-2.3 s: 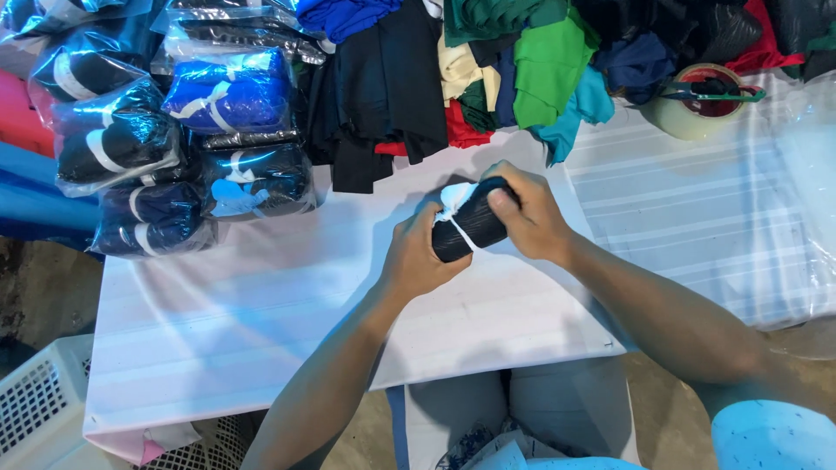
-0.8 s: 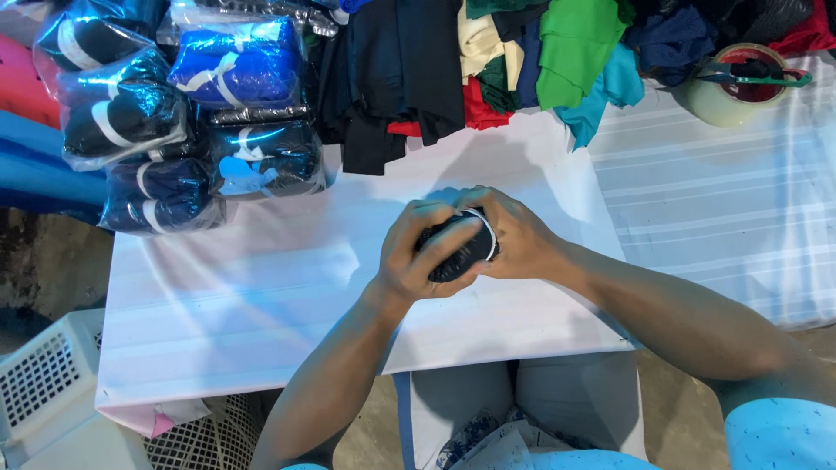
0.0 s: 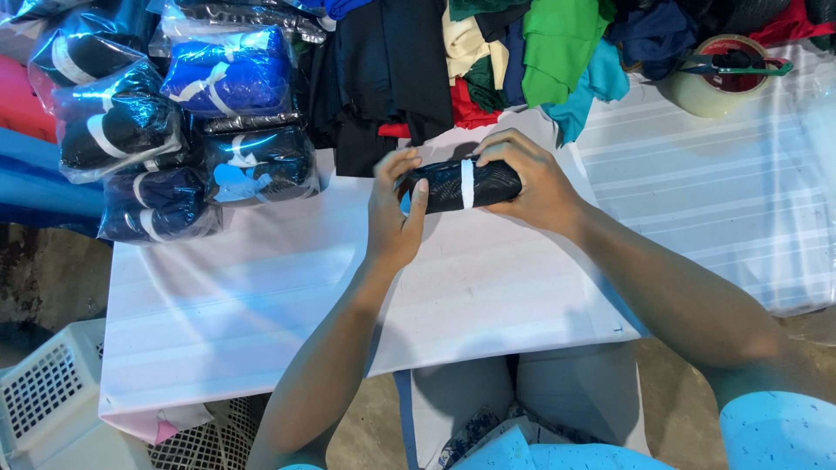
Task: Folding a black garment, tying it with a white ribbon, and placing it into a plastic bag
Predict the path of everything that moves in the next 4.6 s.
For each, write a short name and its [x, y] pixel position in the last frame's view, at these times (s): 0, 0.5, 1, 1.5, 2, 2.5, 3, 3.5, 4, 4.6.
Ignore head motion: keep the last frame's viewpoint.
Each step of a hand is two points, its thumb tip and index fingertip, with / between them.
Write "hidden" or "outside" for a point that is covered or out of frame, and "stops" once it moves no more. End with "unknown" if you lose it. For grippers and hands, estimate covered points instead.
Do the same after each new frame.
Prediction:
rolled black garment tied with white ribbon: [460, 185] [463, 176] [466, 175] [464, 181] [468, 180] [465, 183] [468, 203] [484, 215] [529, 208] [604, 196]
left hand: [418, 180]/[410, 152] [422, 181]/[411, 167] [421, 177]/[420, 175] [412, 175]/[419, 193] [422, 174]/[432, 177] [421, 170]/[432, 180] [464, 194]/[457, 172] [456, 193]/[472, 189] [504, 169]/[507, 187] [741, 221]/[755, 194]
right hand: [473, 199]/[476, 162] [479, 177]/[486, 164] [477, 178]/[493, 166] [479, 190]/[486, 166] [483, 182]/[484, 156] [484, 165]/[479, 161] [495, 165]/[477, 172] [507, 179]/[493, 177] [702, 216]/[717, 182] [828, 251]/outside

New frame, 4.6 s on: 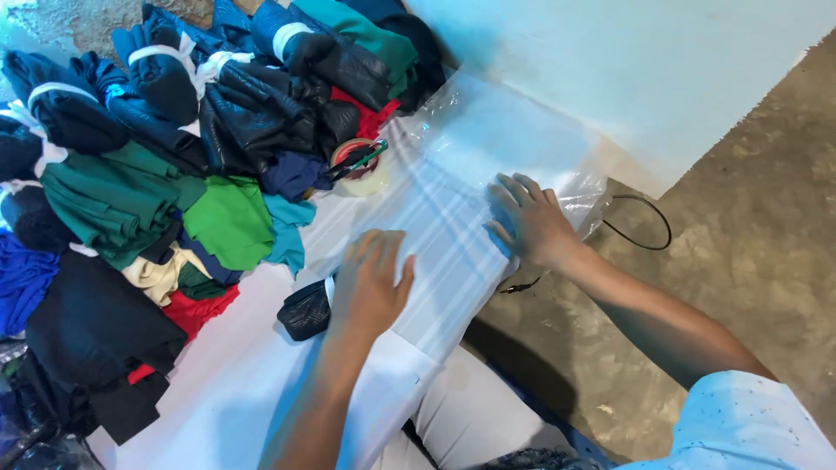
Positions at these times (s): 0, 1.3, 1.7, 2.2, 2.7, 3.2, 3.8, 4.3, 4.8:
clear plastic bag: [512, 150] [502, 197] [485, 224] [301, 408] outside outside [251, 460] stops
left hand: [411, 257]/[406, 235] [404, 192]/[392, 178] [385, 178]/[391, 195] outside outside outside/[175, 462] outside outside/[156, 444] [202, 466]/[141, 454]
right hand: [491, 224]/[494, 191] [502, 294]/[496, 290] [506, 305]/[505, 305] [378, 427]/[378, 430] [299, 445]/[275, 429] outside/[254, 431] [302, 468]/[251, 418] [302, 468]/[250, 418] [329, 448]/[267, 399]

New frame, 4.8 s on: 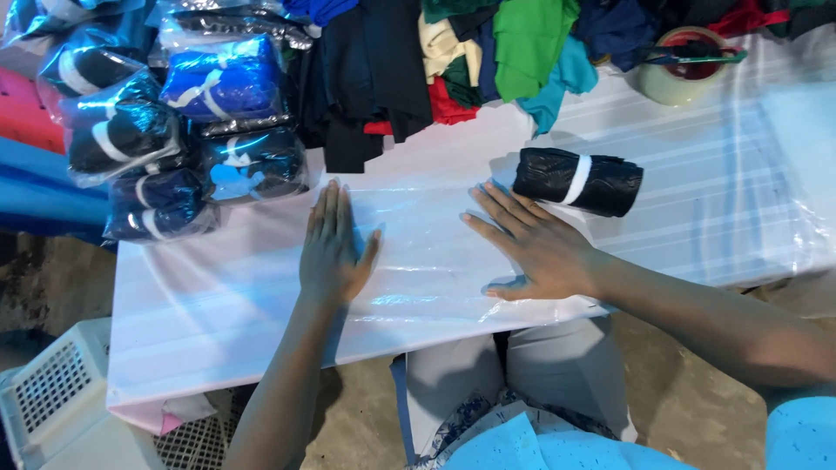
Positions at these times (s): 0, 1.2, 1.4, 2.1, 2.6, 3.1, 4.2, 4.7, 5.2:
rolled black garment tied with white ribbon: [577, 181] [576, 180] [559, 163] [573, 123] [565, 146] [551, 181] [492, 189] [498, 198] [487, 201]
clear plastic bag: [431, 255] [431, 255] [431, 255] [421, 228] [413, 224] [399, 226] [388, 220] stops
left hand: [379, 232]/[344, 189] [392, 221]/[380, 201] [529, 270]/[525, 209] [515, 204]/[518, 175] [491, 177]/[498, 152] [469, 169]/[482, 139] [477, 171]/[497, 135] [490, 184]/[514, 151] [505, 202]/[488, 130]
right hand: [487, 294]/[466, 219] [584, 214]/[580, 157] [546, 185]/[549, 129] [558, 126]/[580, 74] [583, 136]/[557, 100] [570, 177]/[528, 152] [520, 202]/[494, 171] [528, 224]/[495, 184] [501, 231]/[492, 191]

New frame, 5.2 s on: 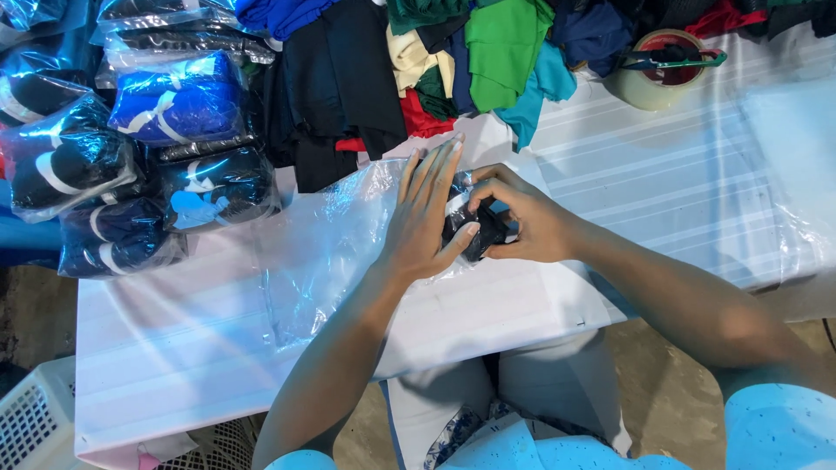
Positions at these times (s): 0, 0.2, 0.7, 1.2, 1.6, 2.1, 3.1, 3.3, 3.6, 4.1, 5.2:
rolled black garment tied with white ribbon: [468, 217] [462, 214] [451, 218] [469, 248] [501, 281] [490, 271] [460, 247] [459, 246] [457, 250] [440, 248] [436, 227]
clear plastic bag: [366, 248] [361, 243] [368, 261] [380, 264] [412, 263] [418, 263] [435, 243] [434, 244] [431, 242] [434, 250] [477, 245]
left hand: [486, 222]/[465, 147] [487, 232]/[466, 158] [501, 271]/[489, 212] [511, 309]/[524, 260] [506, 350]/[524, 309] [518, 346]/[535, 303] [562, 349]/[582, 306] [547, 356]/[574, 305] [546, 346]/[582, 307] [558, 350]/[597, 319] [587, 420]/[610, 359]
right hand: [484, 250]/[472, 209] [483, 249]/[482, 211] [486, 260]/[450, 230] [499, 292]/[485, 252] [536, 348]/[509, 316] [516, 323]/[517, 304] [543, 287]/[540, 271] [542, 291]/[539, 276] [547, 296]/[543, 280] [547, 302]/[541, 285] [515, 281]/[507, 260]

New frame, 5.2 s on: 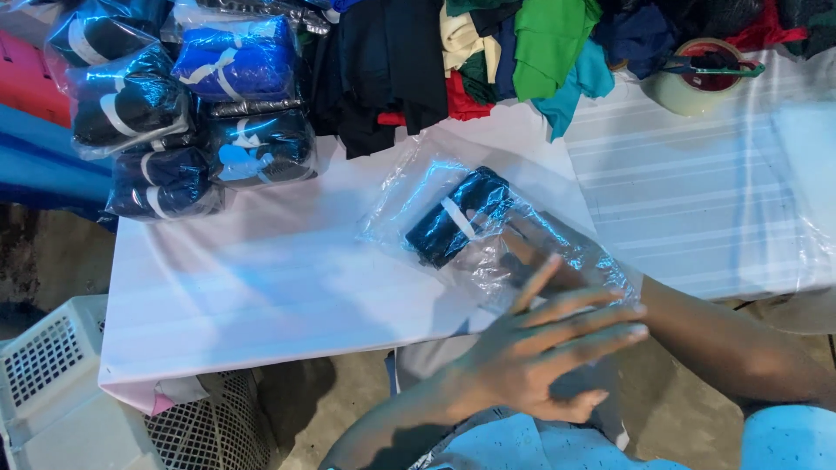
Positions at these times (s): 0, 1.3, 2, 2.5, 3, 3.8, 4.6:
rolled black garment tied with white ribbon: [458, 217] [434, 210] [432, 204] [435, 209] [434, 219] [429, 218] [364, 168]
clear plastic bag: [496, 238] [519, 238] [538, 239] [544, 243] [545, 246] [544, 246] [492, 114]
left hand: [605, 386]/[634, 329] [427, 203]/[423, 159] [445, 222]/[444, 180] [447, 230]/[443, 185] [452, 233]/[450, 194] [444, 229]/[445, 196] [377, 170]/[365, 144]
right hand: [530, 277]/[524, 255] [467, 257]/[456, 241] [482, 240]/[475, 178] [486, 243]/[458, 214] [488, 217]/[459, 222] [490, 235]/[464, 208] [633, 80]/[632, 70]

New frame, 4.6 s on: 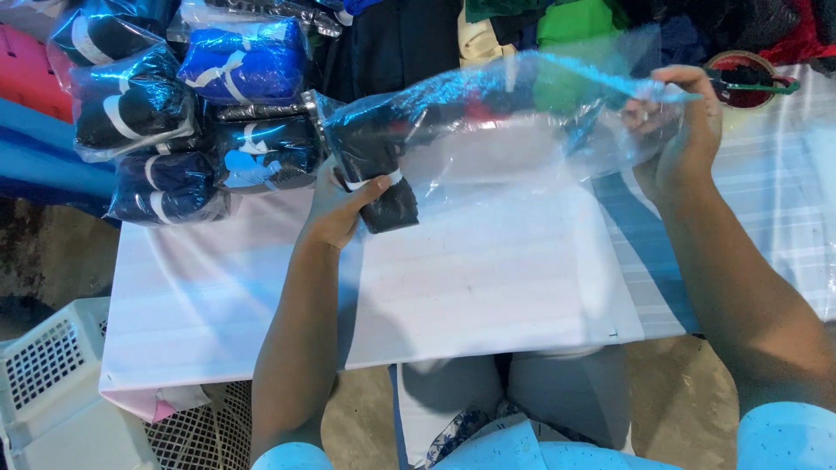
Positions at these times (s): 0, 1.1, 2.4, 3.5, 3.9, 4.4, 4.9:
rolled black garment tied with white ribbon: [374, 176] [484, 171] [480, 172] [476, 179] [477, 185] [478, 185] [484, 186]
clear plastic bag: [509, 124] [475, 86] [469, 90] [458, 91] [459, 98] [459, 97] [471, 98]
left hand: [387, 180]/[375, 151] [460, 190]/[427, 145] [386, 161]/[405, 124] [447, 202]/[419, 136] [448, 211]/[421, 147] [436, 201]/[407, 142] [439, 199]/[428, 155]
right hand: [661, 91]/[661, 81] [530, 167]/[523, 130] [578, 164]/[561, 121] [522, 179]/[522, 137] [522, 178]/[514, 149] [525, 177]/[519, 152] [538, 159]/[527, 149]

